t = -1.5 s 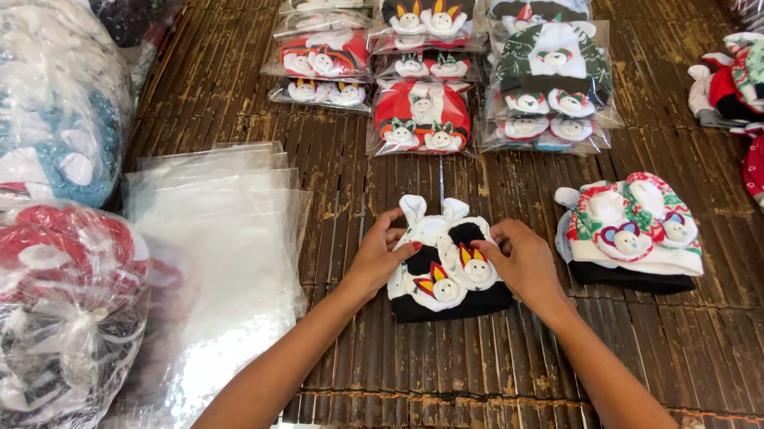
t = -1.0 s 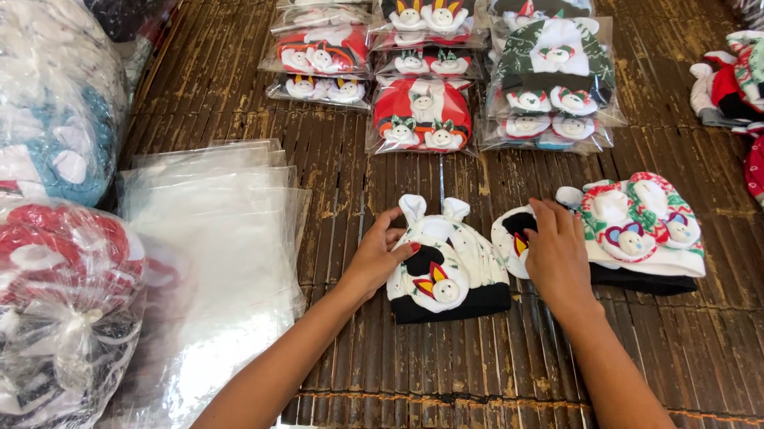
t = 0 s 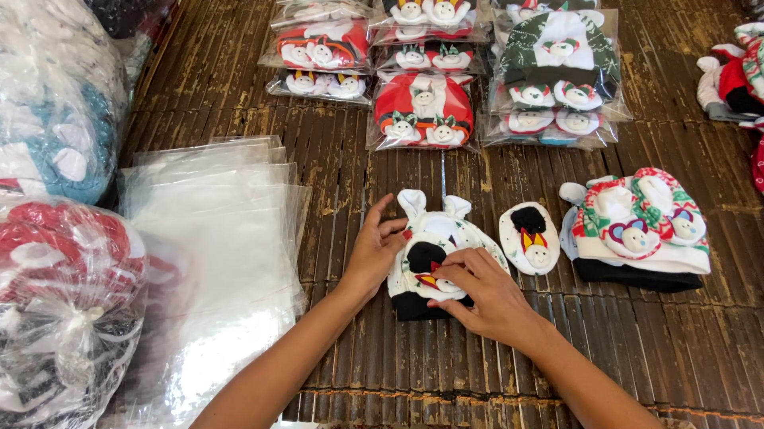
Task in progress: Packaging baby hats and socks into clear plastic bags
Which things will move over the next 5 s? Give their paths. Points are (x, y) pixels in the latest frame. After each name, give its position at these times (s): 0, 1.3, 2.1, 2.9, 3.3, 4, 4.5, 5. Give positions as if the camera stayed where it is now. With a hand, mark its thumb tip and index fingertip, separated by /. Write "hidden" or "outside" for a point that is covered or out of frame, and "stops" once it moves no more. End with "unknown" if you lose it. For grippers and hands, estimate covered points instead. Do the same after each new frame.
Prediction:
white baby hat with ears and black brim: (449, 255) (449, 255) (449, 255) (449, 255) (446, 255) (460, 230) stops
white baby sock with black cuff and animal face: (433, 272) (438, 276) (443, 265) (459, 254) (487, 233) (528, 203) (448, 260) (443, 276)
left hand: (408, 235)/(390, 198) (423, 248)/(422, 234) (427, 248)/(423, 210) (434, 261)/(439, 261) (429, 283)/(435, 271) (437, 244)/(446, 235) (444, 227)/(447, 222) (440, 260)/(450, 248)
right hand: (437, 296)/(435, 276) (464, 265)/(458, 251) (465, 262)/(471, 260) (481, 250)/(465, 242) (501, 221)/(499, 219) (527, 214)/(544, 209) (450, 272)/(448, 260) (459, 291)/(443, 275)

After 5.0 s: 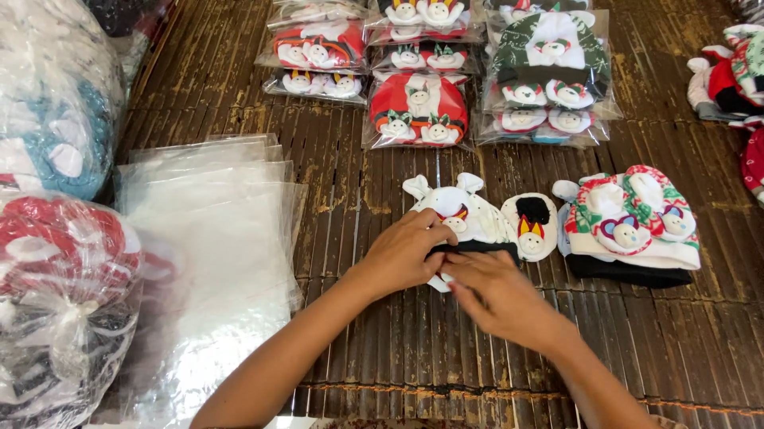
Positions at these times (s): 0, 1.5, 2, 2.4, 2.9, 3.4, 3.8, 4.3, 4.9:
left hand: (438, 256)/(447, 244) (416, 273)/(421, 272) (416, 288)/(419, 278) (414, 285)/(423, 265) (413, 265)/(424, 266) (402, 287)/(398, 273) (409, 288)/(404, 270) (417, 268)/(415, 263) (444, 268)/(448, 262)
right hand: (456, 286)/(441, 271) (447, 287)/(448, 274) (457, 277)/(455, 276) (461, 259)/(463, 259) (462, 275)/(460, 272) (439, 292)/(451, 265) (434, 296)/(449, 273) (488, 265)/(477, 259) (537, 267)/(520, 228)

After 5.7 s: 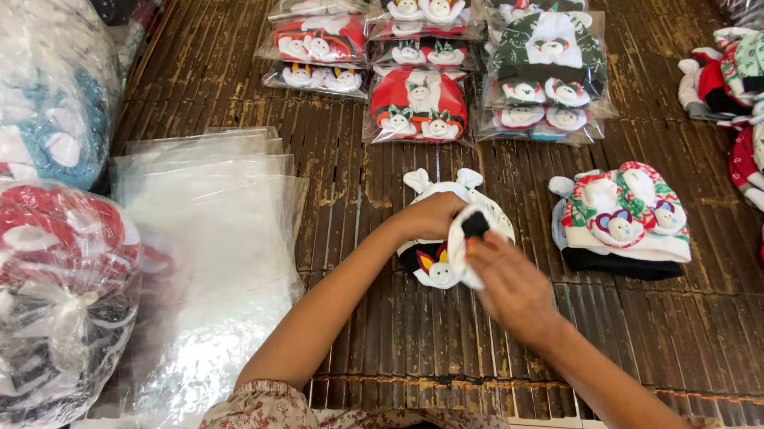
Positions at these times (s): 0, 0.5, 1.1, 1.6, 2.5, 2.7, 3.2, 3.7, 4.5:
white baby sock with black cuff and animal face: (473, 243) (483, 258) (481, 272) (486, 272) (488, 273) (490, 272) (483, 276) (488, 272) (479, 275)
left hand: (460, 234)/(466, 230) (482, 239)/(484, 236) (476, 255)/(478, 249) (471, 266)/(487, 245) (472, 271)/(484, 247) (471, 270)/(481, 247) (470, 272)/(475, 245) (467, 266)/(470, 263) (435, 270)/(433, 261)
right hand: (472, 270)/(469, 260) (464, 283)/(461, 267) (469, 300)/(482, 264) (498, 274)/(506, 265) (501, 266)/(505, 262) (509, 257)/(514, 255) (483, 265)/(486, 258) (504, 254)/(504, 252) (461, 274)/(461, 267)

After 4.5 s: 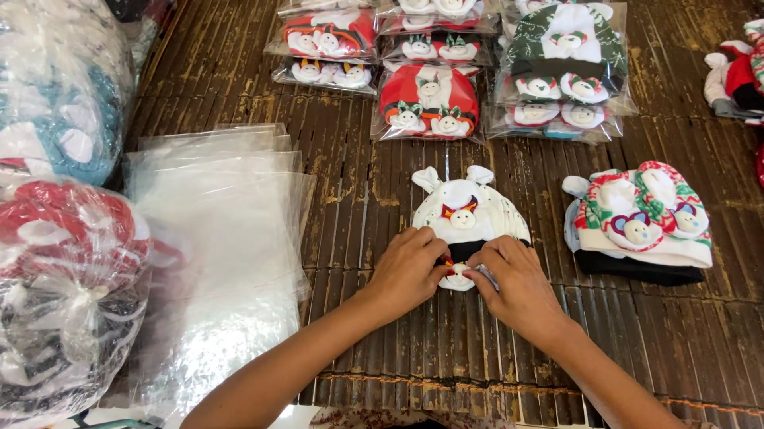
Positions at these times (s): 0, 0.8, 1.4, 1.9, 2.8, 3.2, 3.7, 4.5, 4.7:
left hand: (445, 269)/(443, 260) (437, 268)/(447, 272) (436, 267)/(443, 256) (438, 272)/(452, 255) (456, 256)/(462, 247) (490, 251)/(495, 245) (493, 248)/(497, 243) (260, 265)/(260, 240) (245, 272)/(232, 271)
right hand: (471, 274)/(471, 266) (473, 257)/(464, 249) (463, 271)/(461, 260) (511, 247)/(503, 238) (505, 257)/(505, 240) (513, 252)/(515, 238) (515, 251)/(515, 238) (506, 254)/(491, 246) (506, 263)/(491, 248)

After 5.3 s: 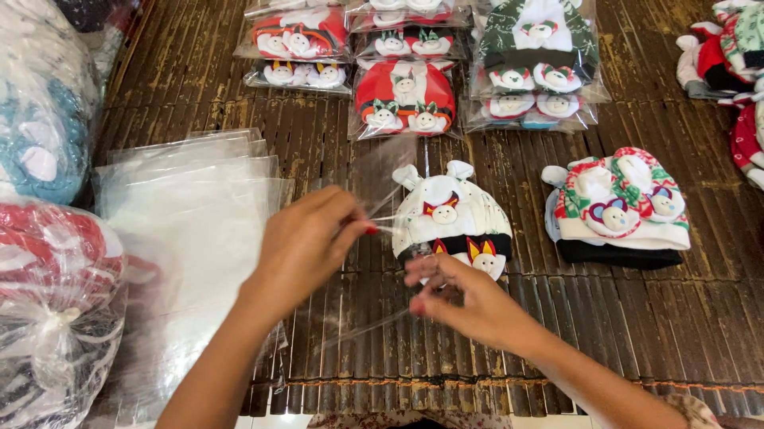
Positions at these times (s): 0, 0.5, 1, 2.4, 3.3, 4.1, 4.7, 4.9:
white baby hat with ears and black brim: (450, 223) (450, 223) (450, 223) (492, 291) (455, 274) (469, 277) (464, 274) (462, 275)
white baby sock with black cuff and animal face: (439, 265) (439, 265) (439, 265) (505, 368) (470, 336) (470, 341) (470, 339) (473, 335)
white baby sock with black cuff and animal face: (485, 262) (485, 262) (485, 262) (550, 327) (503, 316) (520, 293) hidden hidden
clear plastic bag: (358, 244) (407, 214) (422, 175) (381, 170) (380, 200) (392, 200) (403, 198) (402, 202)
left hand: (361, 223)/(360, 223) (417, 264)/(423, 248) (412, 228)/(418, 219) (395, 196)/(405, 192) (418, 243)/(425, 246) (432, 241)/(456, 216) (433, 253)/(458, 224) (444, 266)/(452, 231)
right hand: (413, 306)/(405, 269) (462, 235)/(465, 251) (496, 230)/(516, 221) (504, 289)/(514, 242) (459, 266)/(457, 221) (429, 272)/(429, 245) (441, 278)/(446, 272) (479, 284)/(466, 265)

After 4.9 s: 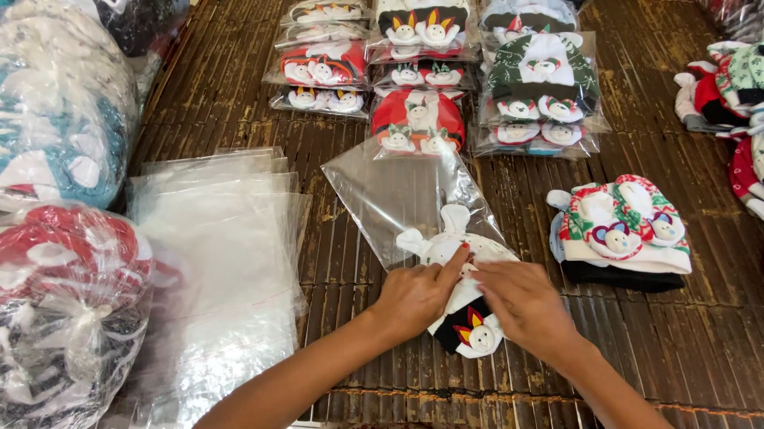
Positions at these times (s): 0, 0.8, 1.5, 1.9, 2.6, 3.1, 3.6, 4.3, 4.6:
white baby hat with ears and black brim: (468, 284) (472, 282) (468, 271) (464, 265) (464, 256) (451, 240) (448, 243) (444, 234) (445, 235)
white baby sock with black cuff and animal face: (479, 336) (474, 335) (477, 321) (482, 310) (470, 287) (462, 274) (457, 276) (443, 272) (444, 273)
white baby sock with black cuff and animal face: hidden (512, 315) (509, 283) (506, 271) (517, 273) (494, 253) (491, 259) (483, 254) (483, 257)
clear plastic bag: (412, 212) (412, 214) (407, 216) (406, 214) (443, 237) (458, 252) (457, 255) stops
left hand: (450, 276)/(459, 242) (457, 276)/(465, 266) (465, 279)/(462, 229) (452, 270)/(453, 235) (502, 309)/(514, 269) (519, 333)/(533, 296) (504, 326)/(520, 297) (507, 337)/(526, 313) (500, 356)/(516, 334)
right hand: (484, 295)/(472, 275) (500, 288)/(517, 275) (488, 293)/(495, 265) (486, 281)/(489, 257) (502, 281)/(493, 268) (502, 309)/(512, 279) (504, 333)/(532, 265) (450, 305)/(441, 266) (467, 335)/(448, 292)

